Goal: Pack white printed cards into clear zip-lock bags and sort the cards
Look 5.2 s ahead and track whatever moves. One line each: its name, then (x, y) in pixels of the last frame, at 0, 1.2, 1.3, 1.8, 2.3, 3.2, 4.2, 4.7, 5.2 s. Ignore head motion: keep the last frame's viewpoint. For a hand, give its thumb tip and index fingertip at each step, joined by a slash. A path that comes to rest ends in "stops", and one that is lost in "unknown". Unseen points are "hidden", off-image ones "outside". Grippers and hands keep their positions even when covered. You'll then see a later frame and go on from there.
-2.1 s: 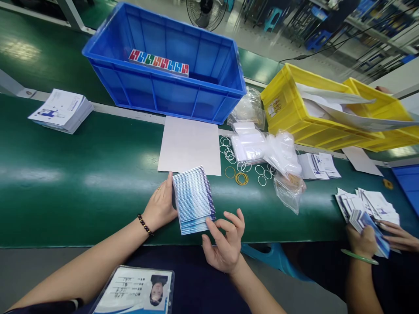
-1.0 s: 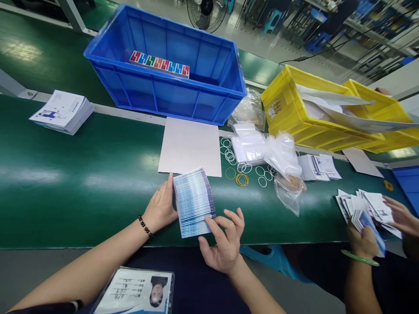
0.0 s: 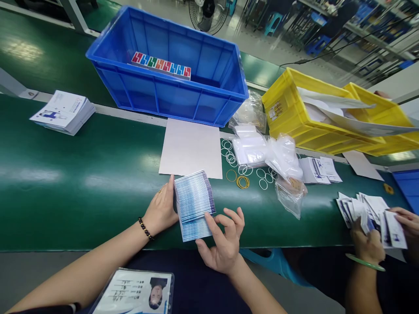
single printed card: hidden hidden hidden (214, 208) (231, 145) (136, 65) stops
right hand: (200, 237)/(205, 212) (212, 213)/(206, 215) (211, 212)/(206, 213) (225, 205)/(221, 207) (254, 155)/(257, 154) (228, 196)/(199, 169) (212, 245)/(216, 229) (210, 243)/(209, 226) (205, 242)/(206, 218)

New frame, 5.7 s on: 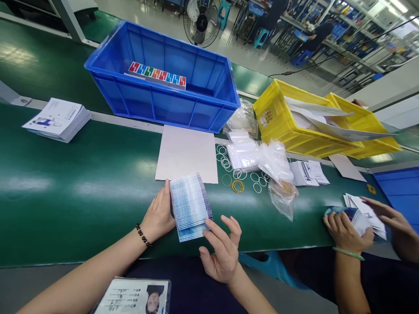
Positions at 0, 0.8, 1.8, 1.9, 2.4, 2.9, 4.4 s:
right hand: (204, 248)/(202, 233) (200, 248)/(203, 225) (195, 246)/(201, 213) (196, 247)/(201, 215) (196, 246)/(200, 223) (194, 241)/(201, 208) (194, 236)/(200, 215)

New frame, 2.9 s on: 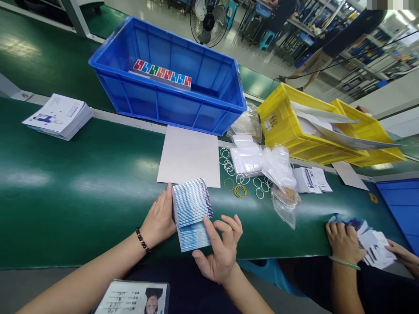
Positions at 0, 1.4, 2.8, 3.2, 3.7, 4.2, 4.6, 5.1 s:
right hand: (197, 251)/(204, 215) (196, 245)/(203, 222) (192, 242)/(205, 207) (193, 241)/(203, 212) (189, 239)/(204, 202) (190, 239)/(203, 207) (189, 237)/(202, 208) (189, 234)/(203, 207)

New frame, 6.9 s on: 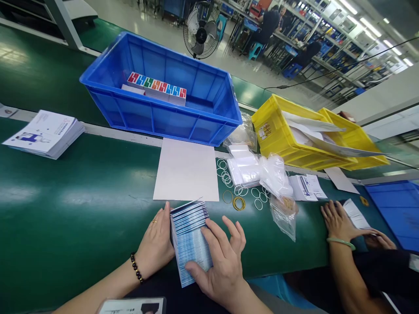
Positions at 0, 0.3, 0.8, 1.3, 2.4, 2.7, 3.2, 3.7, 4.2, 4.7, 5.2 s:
stack of blue and white printed cards: (191, 242) (191, 242) (191, 242) (191, 243) (191, 243) (191, 243) (191, 243) (191, 243) (191, 243) (193, 243) (181, 209)
right hand: (189, 263)/(201, 229) (188, 263)/(202, 230) (186, 259)/(201, 220) (188, 262)/(201, 226) (186, 257)/(200, 219) (187, 259)/(200, 223) (186, 257)/(200, 223) (182, 257)/(199, 214) (182, 257)/(198, 217) (219, 241)/(224, 211) (201, 258)/(203, 223)

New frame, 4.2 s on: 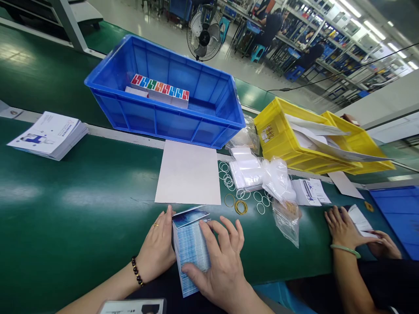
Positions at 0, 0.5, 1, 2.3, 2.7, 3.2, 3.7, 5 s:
stack of blue and white printed cards: (192, 249) (195, 248) (182, 213) (199, 253) (198, 249) (199, 255) (199, 260) (200, 261)
left hand: (177, 235)/(170, 209) (183, 238)/(169, 209) (184, 241)/(170, 202) (189, 253)/(177, 218) (187, 249)/(172, 219) (189, 253)/(173, 217) (189, 257)/(179, 218) unknown
right hand: (183, 263)/(200, 222) (221, 248)/(227, 217) (203, 264)/(205, 228) (234, 285)/(222, 222) (213, 309)/(225, 253) (208, 312)/(214, 258) outside/(210, 267) (216, 299)/(218, 253)

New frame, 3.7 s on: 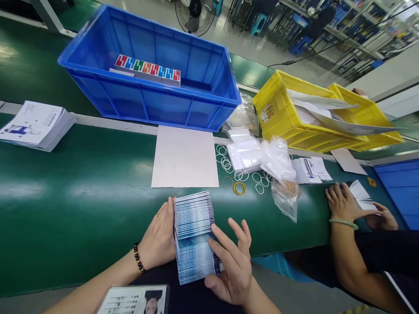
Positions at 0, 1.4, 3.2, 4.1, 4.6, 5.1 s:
right hand: (203, 284)/(206, 241) (211, 268)/(213, 228) (206, 270)/(212, 226) (209, 259)/(211, 224) (216, 241)/(212, 227) (215, 236)/(209, 228)

